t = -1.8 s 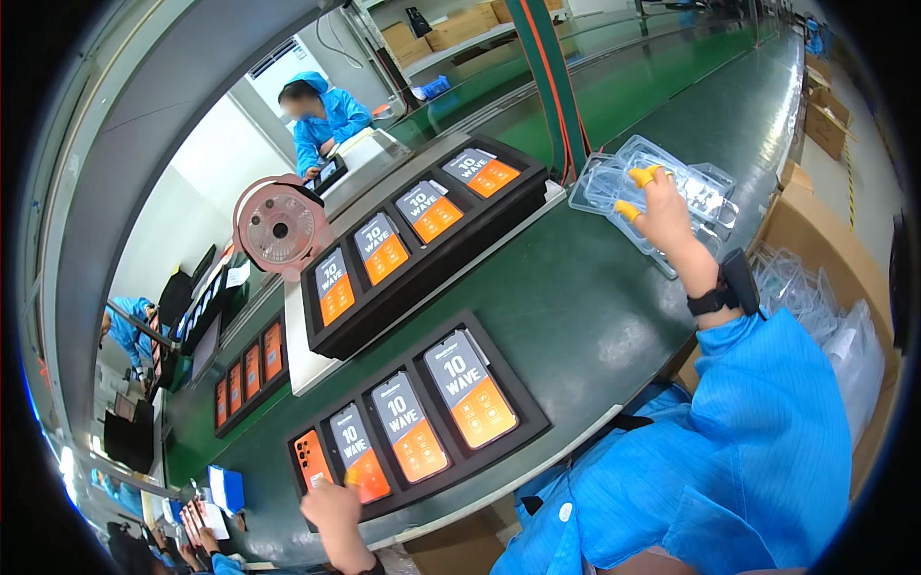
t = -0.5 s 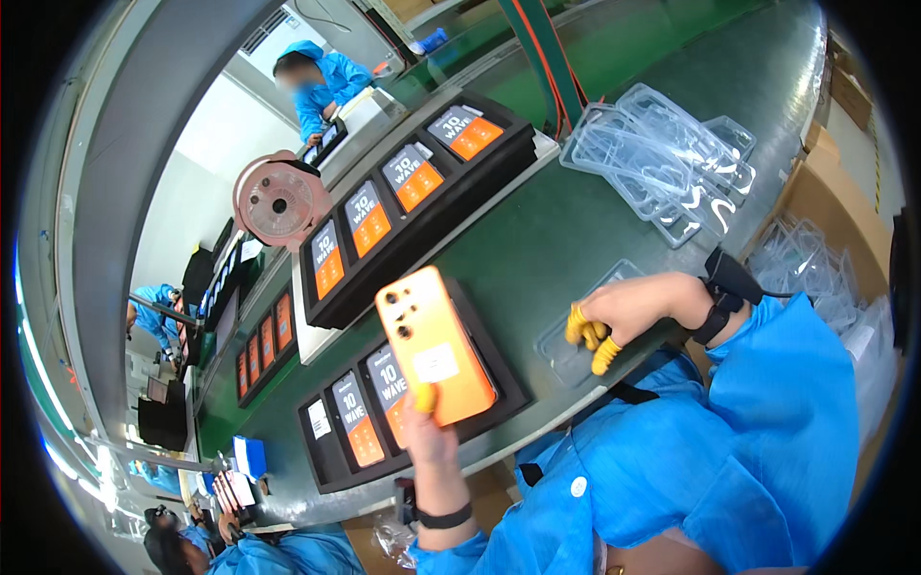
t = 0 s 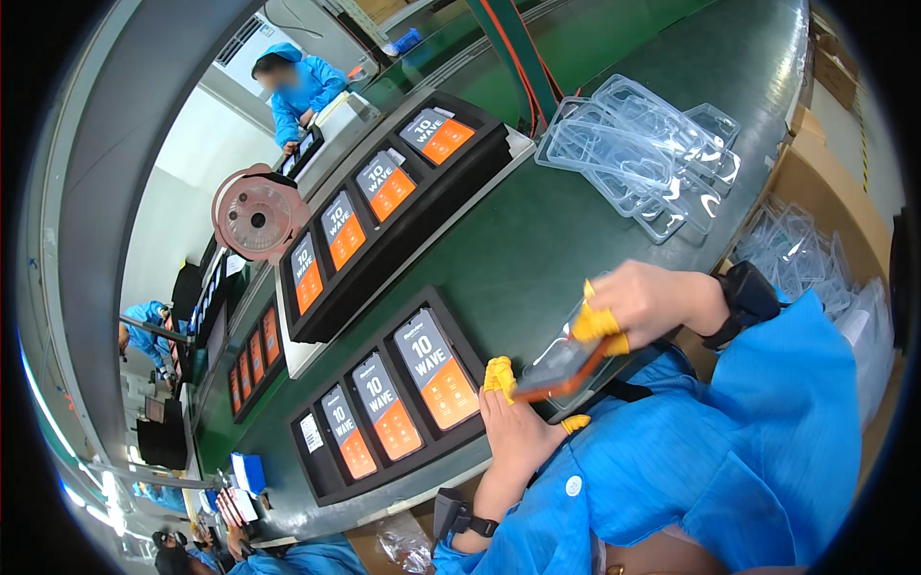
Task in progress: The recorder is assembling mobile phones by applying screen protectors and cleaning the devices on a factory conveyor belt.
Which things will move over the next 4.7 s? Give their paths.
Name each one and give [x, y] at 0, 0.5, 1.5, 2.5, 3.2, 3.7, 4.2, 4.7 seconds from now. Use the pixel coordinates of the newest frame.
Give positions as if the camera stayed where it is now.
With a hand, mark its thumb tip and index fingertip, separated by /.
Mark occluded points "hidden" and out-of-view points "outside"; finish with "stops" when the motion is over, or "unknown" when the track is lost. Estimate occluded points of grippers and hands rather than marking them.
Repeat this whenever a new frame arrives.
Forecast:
black foam phone tray: [386, 404] [386, 404] [386, 404] [386, 404] [386, 404] [386, 404] [389, 397] [329, 262]
orange smartphone: [564, 367] [552, 344] [513, 366] [372, 398] [350, 386] [322, 449] [331, 440] [257, 355]
clear phone case: [568, 345] [552, 349] [501, 377] [345, 418] [329, 402] [318, 451] hidden hidden
left hand: [576, 412]/[521, 369] [542, 399]/[486, 360] [483, 392]/[473, 392] [414, 439]/[406, 431] [388, 427]/[383, 420] [316, 474]/[330, 477] [320, 471]/[322, 477] [252, 405]/[256, 392]
right hand: [595, 353]/[590, 334] [588, 370]/[529, 313] [506, 407]/[502, 346] [346, 463]/[333, 414] [309, 433]/[309, 385] [468, 362]/[466, 318] [489, 386]/[498, 332] [484, 142]/[479, 99]

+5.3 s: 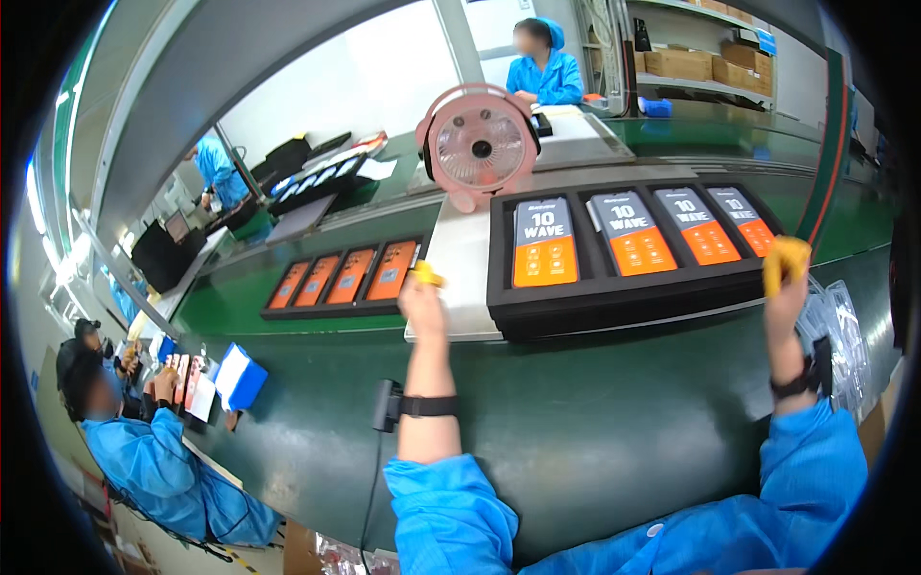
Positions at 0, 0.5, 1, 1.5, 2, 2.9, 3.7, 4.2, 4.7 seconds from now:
black foam phone tray: [343, 279] [349, 275] [382, 369] [567, 464] [541, 452] [515, 437] stops
orange smartphone: [391, 270] [391, 270] [401, 383] [540, 429] [540, 429] [539, 438] [716, 434] [734, 426] [744, 445]
orange smartphone: [351, 276] [351, 276] [365, 357] [503, 443] stops
orange smartphone: [317, 280] [317, 280] [343, 334] [458, 442] stops
orange smartphone: [288, 285] [288, 285] [328, 315] [449, 456] stops
clear phone case: hidden hidden hidden hidden [802, 343] [749, 445] [762, 467] [752, 432] [771, 446]
left hand: [423, 269]/[433, 281] [392, 278]/[386, 284] [311, 429]/[338, 432] [608, 503]/[581, 518] [585, 484]/[546, 466] [537, 459]/[518, 447] [680, 493]/[706, 412] [713, 485]/[730, 436] [737, 484]/[727, 455]
right hand: [770, 256]/[771, 250] [602, 445]/[593, 435] [593, 419]/[588, 413] [767, 387]/[775, 371] [804, 374]/[808, 366] [727, 451]/[725, 445] [771, 447]/[777, 430] [729, 467]/[753, 407] [744, 479]/[798, 408]

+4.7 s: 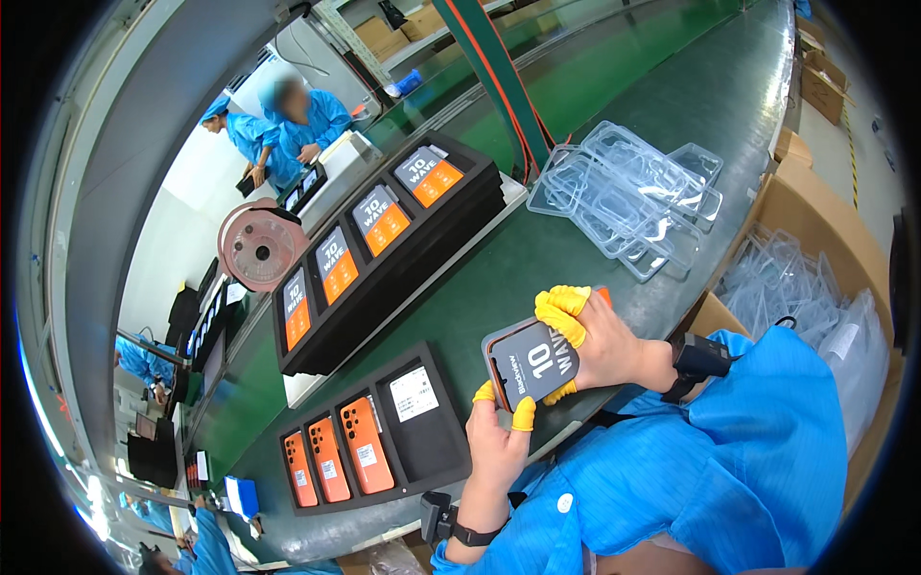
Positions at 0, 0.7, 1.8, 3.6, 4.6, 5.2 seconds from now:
orange smartphone: [544, 352] [528, 364] [500, 357] [414, 400] stops
orange smartphone: [367, 446] [367, 446] [367, 446] [367, 446] [368, 429] [487, 350]
clear phone case: [544, 352] [533, 363] [497, 359] hidden hidden hidden
clear phone case: hidden hidden hidden [619, 209] [554, 371] [580, 339]
left hand: [531, 400]/[504, 380] [511, 398]/[487, 385] [548, 423]/[530, 401] [422, 444]/[412, 445] [387, 456]/[371, 465] [493, 408]/[476, 396]
right hand: [551, 386]/[541, 308] [533, 361]/[511, 319] [507, 365]/[502, 348] [608, 219]/[618, 194] [556, 340]/[552, 330] [498, 353]/[493, 343]

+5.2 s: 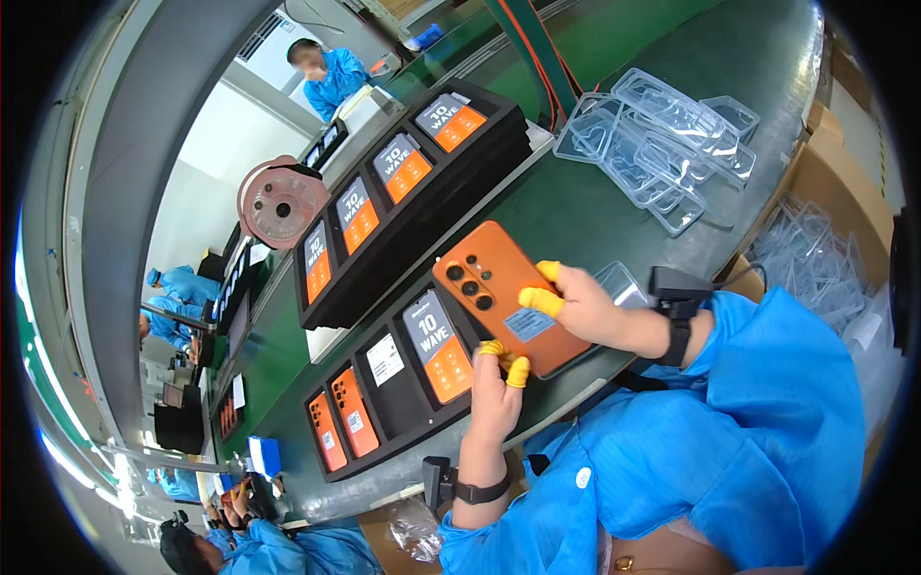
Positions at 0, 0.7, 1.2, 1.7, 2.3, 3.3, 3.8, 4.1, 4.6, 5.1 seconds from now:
orange smartphone: [515, 299] [565, 324] [542, 349] [532, 350] [536, 339] [374, 377] [392, 382] stops
orange smartphone: [354, 413] [354, 413] [354, 413] [354, 413] [354, 413] [354, 413] [354, 413] [354, 413] [354, 407] [337, 398]
clear phone case: [612, 292] [565, 328] [543, 349] [532, 350] [535, 340] [372, 379] hidden hidden hidden hidden
clear phone case: hidden hidden hidden hidden hidden hidden hidden [653, 103] [619, 56] [569, 309]
left hand: [519, 360]/[502, 347] [551, 384]/[479, 337] [530, 387]/[501, 373] [514, 381]/[491, 390] [514, 372]/[497, 357] [380, 417]/[381, 407] [355, 408]/[347, 420] [372, 425]/[359, 435] [380, 422]/[366, 435] [335, 420]/[338, 403]
right hand: [526, 302]/[522, 292] [597, 358]/[556, 280] [567, 376]/[543, 291] [554, 353]/[553, 311] [552, 346]/[560, 307] [546, 293]/[556, 254] [662, 128]/[668, 110] [667, 111]/[672, 99] [662, 70]/[661, 58] [553, 293]/[539, 270]

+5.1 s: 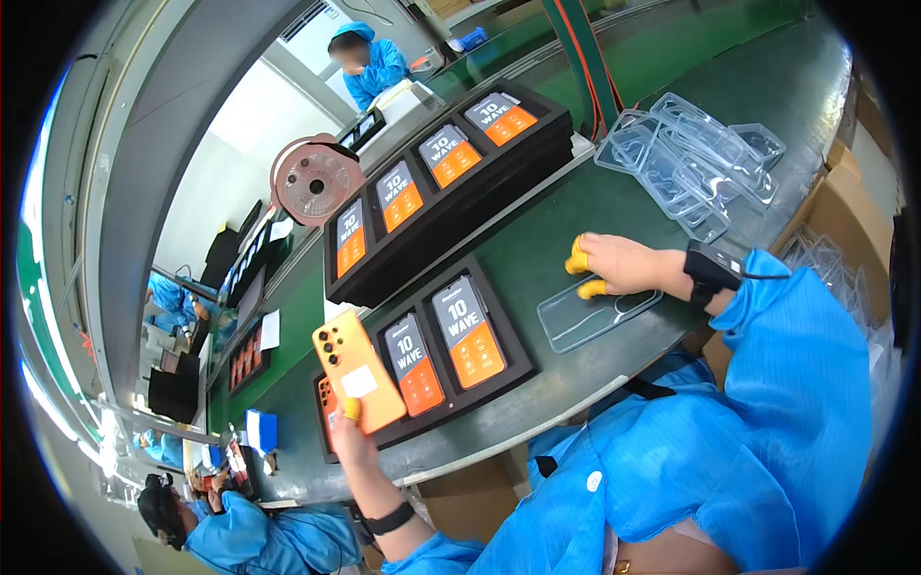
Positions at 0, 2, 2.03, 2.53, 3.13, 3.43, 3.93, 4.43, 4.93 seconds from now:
orange smartphone: [357, 372] [576, 319] [575, 320] [553, 325] [546, 321] [500, 317] [435, 381] [374, 387] [369, 389]
clear phone case: [597, 309] [574, 320] [573, 321] [553, 325] [546, 321] [499, 317] [432, 382] [373, 388] hidden
left hand: [348, 397]/[352, 381] [583, 372]/[540, 335] [579, 368]/[539, 336] [545, 351]/[525, 344] [526, 351]/[509, 346] [529, 387]/[502, 359] [452, 389]/[442, 383] [371, 420]/[379, 420] [367, 421]/[395, 389]
right hand: [584, 293]/[573, 268] [585, 347]/[588, 259] [584, 347]/[588, 259] [575, 339]/[572, 287] [565, 330]/[573, 295] [501, 357]/[496, 320] [415, 405]/[412, 366] [497, 363]/[508, 338] [508, 395]/[500, 359]

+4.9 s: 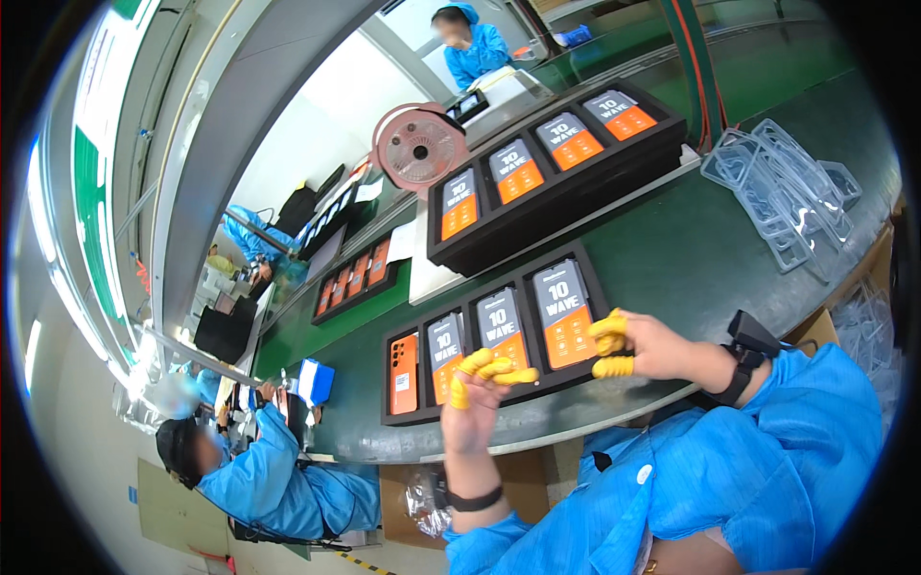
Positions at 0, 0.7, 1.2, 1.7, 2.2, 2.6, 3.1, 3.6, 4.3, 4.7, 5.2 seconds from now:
orange smartphone: [403, 374] [403, 374] [403, 374] [403, 374] [404, 368] [391, 372] [669, 260] [698, 313] [661, 317] [656, 321] [600, 321]
clear phone case: hidden hidden [780, 151] [688, 310] [691, 320] [691, 333] [694, 330] [697, 318] [661, 318] [656, 321] [600, 321]
left hand: [454, 380]/[487, 353] [508, 361]/[532, 352] [475, 372]/[445, 359] [440, 377]/[418, 369] [404, 388]/[389, 399] [381, 374]/[384, 375] [644, 347]/[617, 310] [659, 371]/[639, 317] [642, 353]/[622, 342] [628, 357]/[619, 336] [605, 369]/[598, 353]
right hand: [597, 375]/[594, 340] [647, 344]/[650, 311] [789, 171]/[793, 162] [721, 333]/[723, 321] [712, 340]/[723, 326] [699, 330]/[702, 309] [668, 276]/[664, 261] [702, 354]/[685, 285] [669, 354]/[673, 270] [665, 339]/[668, 291] [581, 362]/[578, 324]

